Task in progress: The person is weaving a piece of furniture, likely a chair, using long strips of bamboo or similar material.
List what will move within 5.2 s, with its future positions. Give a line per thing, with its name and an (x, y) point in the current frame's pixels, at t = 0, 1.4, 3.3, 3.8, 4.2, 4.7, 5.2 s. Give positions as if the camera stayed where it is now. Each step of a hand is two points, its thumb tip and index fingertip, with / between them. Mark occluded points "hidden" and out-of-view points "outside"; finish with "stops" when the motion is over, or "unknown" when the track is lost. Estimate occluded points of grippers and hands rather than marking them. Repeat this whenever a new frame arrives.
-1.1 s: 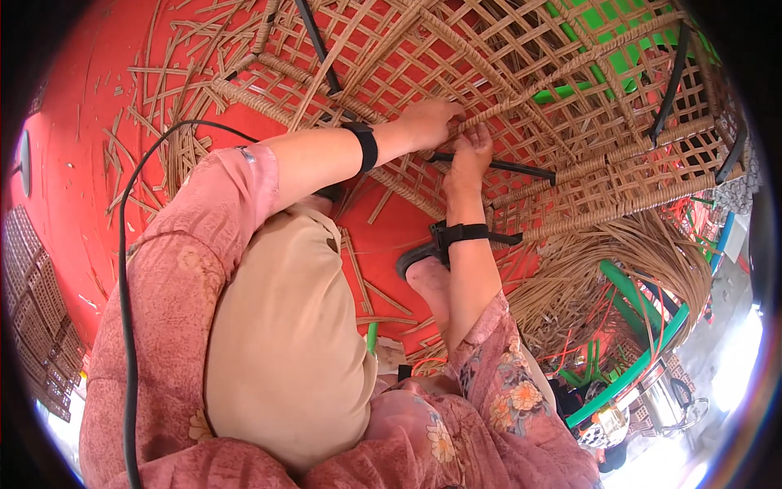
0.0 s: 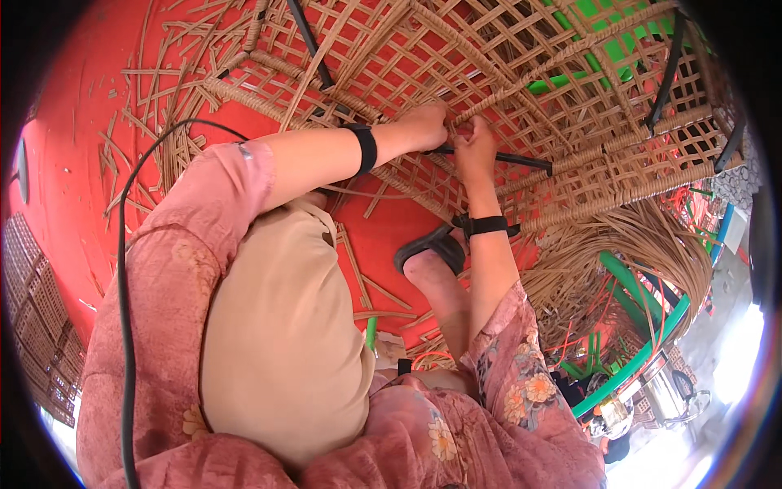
thin tan weaving strip: (422, 183) (443, 168) (435, 139) (436, 157) (412, 231) (426, 156) (395, 209)
left hand: (444, 131)/(442, 114) (432, 227)/(424, 214) (426, 134)/(438, 118) (417, 200)/(412, 193) (431, 158)/(429, 148) (442, 134)/(444, 119) (441, 130)/(449, 114)
right hand: (457, 134)/(464, 123) (439, 128)/(449, 121) (444, 136)/(460, 110) (439, 131)/(451, 126) (448, 139)/(452, 130) (458, 137)/(459, 131) (448, 143)/(458, 122)

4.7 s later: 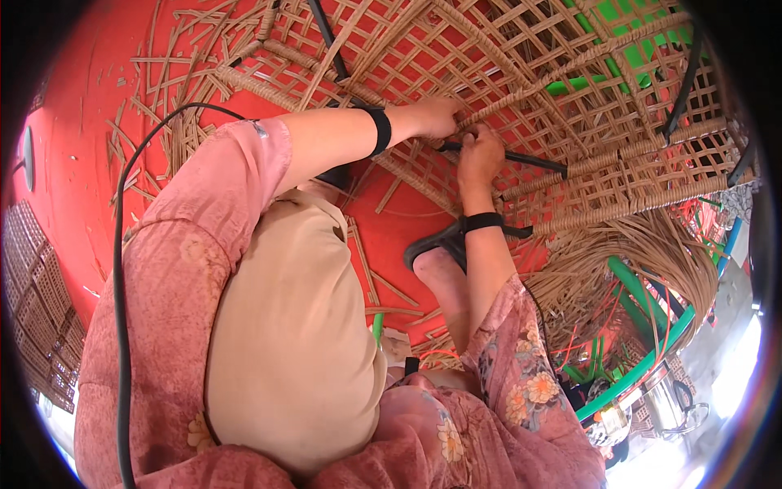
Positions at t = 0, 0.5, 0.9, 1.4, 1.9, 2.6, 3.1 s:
thin tan weaving strip: (440, 153) (406, 206) (406, 208) (410, 200) (447, 160) (399, 242) (401, 228)
left hand: (456, 132)/(458, 117) (455, 128)/(464, 111) (443, 124)/(464, 110) (435, 123)/(441, 117) (435, 227)/(422, 212) (448, 136)/(446, 116) (461, 128)/(457, 122)
right hand: (472, 136)/(474, 130) (462, 141)/(473, 120) (460, 141)/(471, 116) (455, 138)/(465, 122) (450, 135)/(458, 136) (458, 139)/(462, 133) (462, 139)/(467, 130)

